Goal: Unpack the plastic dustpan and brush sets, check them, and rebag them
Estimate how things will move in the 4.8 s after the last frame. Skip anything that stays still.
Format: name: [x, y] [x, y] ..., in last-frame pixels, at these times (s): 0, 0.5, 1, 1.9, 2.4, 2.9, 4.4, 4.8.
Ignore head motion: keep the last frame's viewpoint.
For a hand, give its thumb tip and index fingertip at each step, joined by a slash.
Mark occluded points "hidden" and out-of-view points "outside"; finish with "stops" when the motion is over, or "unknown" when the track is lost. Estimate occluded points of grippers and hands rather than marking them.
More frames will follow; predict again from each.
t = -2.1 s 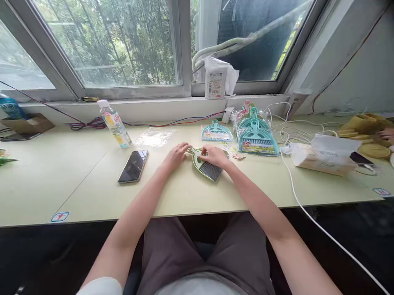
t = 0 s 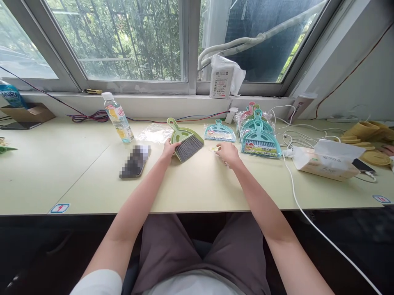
green plastic dustpan: [185, 142] [185, 143] [187, 144] [196, 139] [197, 141] [199, 142] [196, 147] [201, 146]
green hand brush with grey bristles: [185, 143] [185, 143] [187, 144] [196, 139] [197, 141] [199, 142] [196, 147] [200, 146]
colourful paper label card: [222, 156] [224, 166] [210, 167] [203, 144] [203, 144] [204, 144] [202, 148] [205, 148]
clear plastic bag: [154, 134] [154, 134] [154, 134] [154, 134] [154, 134] [154, 134] [158, 137] [171, 130]
left hand: [182, 143]/[178, 139] [180, 144]/[177, 139] [182, 144]/[179, 140] [196, 148]/[189, 138] [194, 146]/[192, 140] [189, 141]/[184, 134] [166, 146]/[172, 142] [171, 145]/[180, 137]
right hand: [216, 152]/[216, 148] [209, 164]/[205, 159] [203, 157]/[205, 155] unknown

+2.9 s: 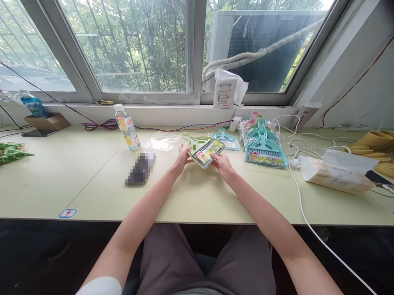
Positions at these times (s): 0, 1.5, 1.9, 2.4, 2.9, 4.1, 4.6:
green plastic dustpan: [203, 150] [200, 155] [205, 154] [206, 149] [201, 144] [209, 137] [206, 140]
green hand brush with grey bristles: [203, 150] [200, 155] [205, 154] [206, 149] [201, 144] [209, 138] [206, 140]
clear plastic bag: [161, 142] [163, 144] [176, 139] [186, 135] [190, 131] [209, 139] [206, 143]
left hand: [194, 149]/[189, 142] [171, 154]/[176, 149] [176, 153]/[185, 145] [190, 148]/[189, 136] [183, 138]/[190, 138] [209, 157]/[211, 151] [202, 153]/[200, 148]

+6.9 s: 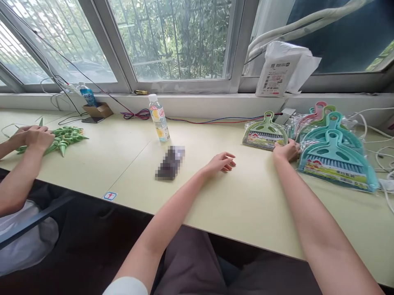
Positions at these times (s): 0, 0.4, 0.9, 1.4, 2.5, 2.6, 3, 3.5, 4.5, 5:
green plastic dustpan: [266, 134] [261, 136] [261, 136] [262, 135] [263, 134] [263, 133] [263, 133] [255, 134] stops
green hand brush with grey bristles: [266, 133] [261, 135] [261, 135] [262, 134] [263, 133] [263, 133] [263, 133] [255, 134] stops
colourful paper label card: [263, 141] [260, 143] [259, 143] [260, 141] [262, 141] [262, 140] [262, 141] [254, 143] stops
clear plastic bag: [265, 134] [261, 137] [261, 137] [262, 136] [263, 134] [263, 134] [263, 134] [255, 134] stops
black smartphone: [170, 163] [170, 163] [170, 163] [184, 168] [203, 203] [203, 203] [204, 203] [203, 161] [208, 157] [210, 154]
left hand: [233, 159]/[235, 160] [234, 158]/[237, 159] [176, 151]/[163, 142] [187, 177]/[177, 157] [204, 219]/[196, 191] [204, 219]/[196, 191] [205, 219]/[198, 191] [203, 173]/[198, 155] unknown
right hand: [277, 143]/[285, 140] [272, 145]/[283, 140] [272, 145]/[281, 141] [272, 145]/[283, 141] [273, 145]/[284, 140] [273, 145]/[284, 141] [273, 144]/[284, 140] [269, 142]/[278, 138] [269, 143]/[276, 138] [269, 142]/[274, 137]

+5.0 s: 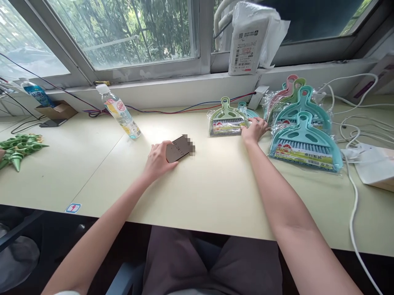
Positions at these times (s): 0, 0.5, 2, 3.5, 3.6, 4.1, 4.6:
green plastic dustpan: [227, 120] [219, 125] [219, 137] [217, 137] [219, 136] [221, 141] [241, 129]
green hand brush with grey bristles: [227, 120] [219, 124] [219, 137] [217, 137] [219, 136] [221, 141] [241, 129]
colourful paper label card: [227, 128] [222, 132] [228, 147] [229, 147] [230, 145] [230, 147] [250, 139]
clear plastic bag: [227, 120] [219, 124] [218, 138] [215, 138] [218, 137] [218, 140] [165, 113]
black smartphone: [177, 149] [169, 142] [143, 147] stops
left hand: [176, 163]/[173, 146] [181, 142]/[175, 128] [198, 148]/[195, 133] [200, 144]/[195, 132] [201, 145]/[198, 132] [199, 141]/[200, 137] [164, 131]/[159, 129]
right hand: [243, 125]/[247, 120] [239, 122]/[239, 116] [227, 144]/[228, 143] [227, 145]/[238, 139] [229, 144]/[237, 139] [228, 143]/[232, 138] [244, 136]/[252, 132]

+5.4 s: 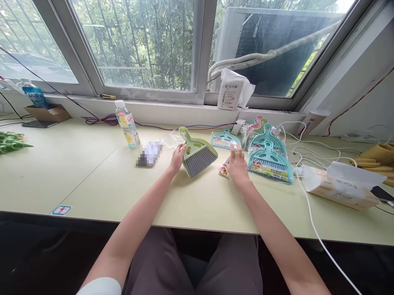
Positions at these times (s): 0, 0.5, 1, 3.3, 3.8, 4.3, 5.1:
green plastic dustpan: [198, 155] [210, 168] [207, 164] [214, 175] [211, 180] [215, 172] [215, 170]
green hand brush with grey bristles: [198, 156] [210, 166] hidden [214, 176] [211, 180] [215, 171] [215, 168]
colourful paper label card: [228, 166] hidden hidden [242, 192] stops
left hand: [186, 145]/[188, 145] [206, 157]/[206, 154] [198, 153]/[200, 156] unknown
right hand: [225, 160]/[228, 147] [214, 158]/[213, 159] unknown

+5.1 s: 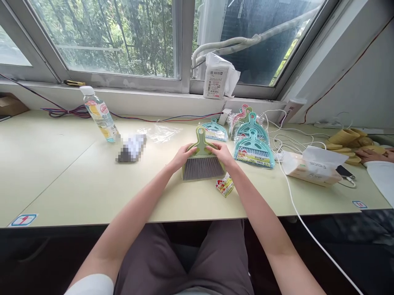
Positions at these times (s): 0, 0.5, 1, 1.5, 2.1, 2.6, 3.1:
green plastic dustpan: [202, 161] [201, 161] [188, 145] [186, 143] [186, 144] [193, 149] [198, 147]
green hand brush with grey bristles: [202, 159] [201, 159] [188, 145] [186, 143] [186, 144] [193, 148] [198, 146]
colourful paper label card: [227, 184] [227, 184] [227, 184] [227, 181] [214, 174] [200, 160] [200, 152]
left hand: [199, 147]/[201, 148] [198, 148]/[200, 148] [184, 147]/[183, 142] [182, 145]/[178, 138] [183, 145]/[178, 139] [189, 148]/[186, 143] [196, 154]/[190, 143]
right hand: [206, 146]/[204, 144] [205, 148]/[205, 145] [225, 164]/[222, 159] [235, 176]/[230, 171] [221, 169]/[216, 159] [207, 154]/[206, 152] [213, 146]/[219, 138]

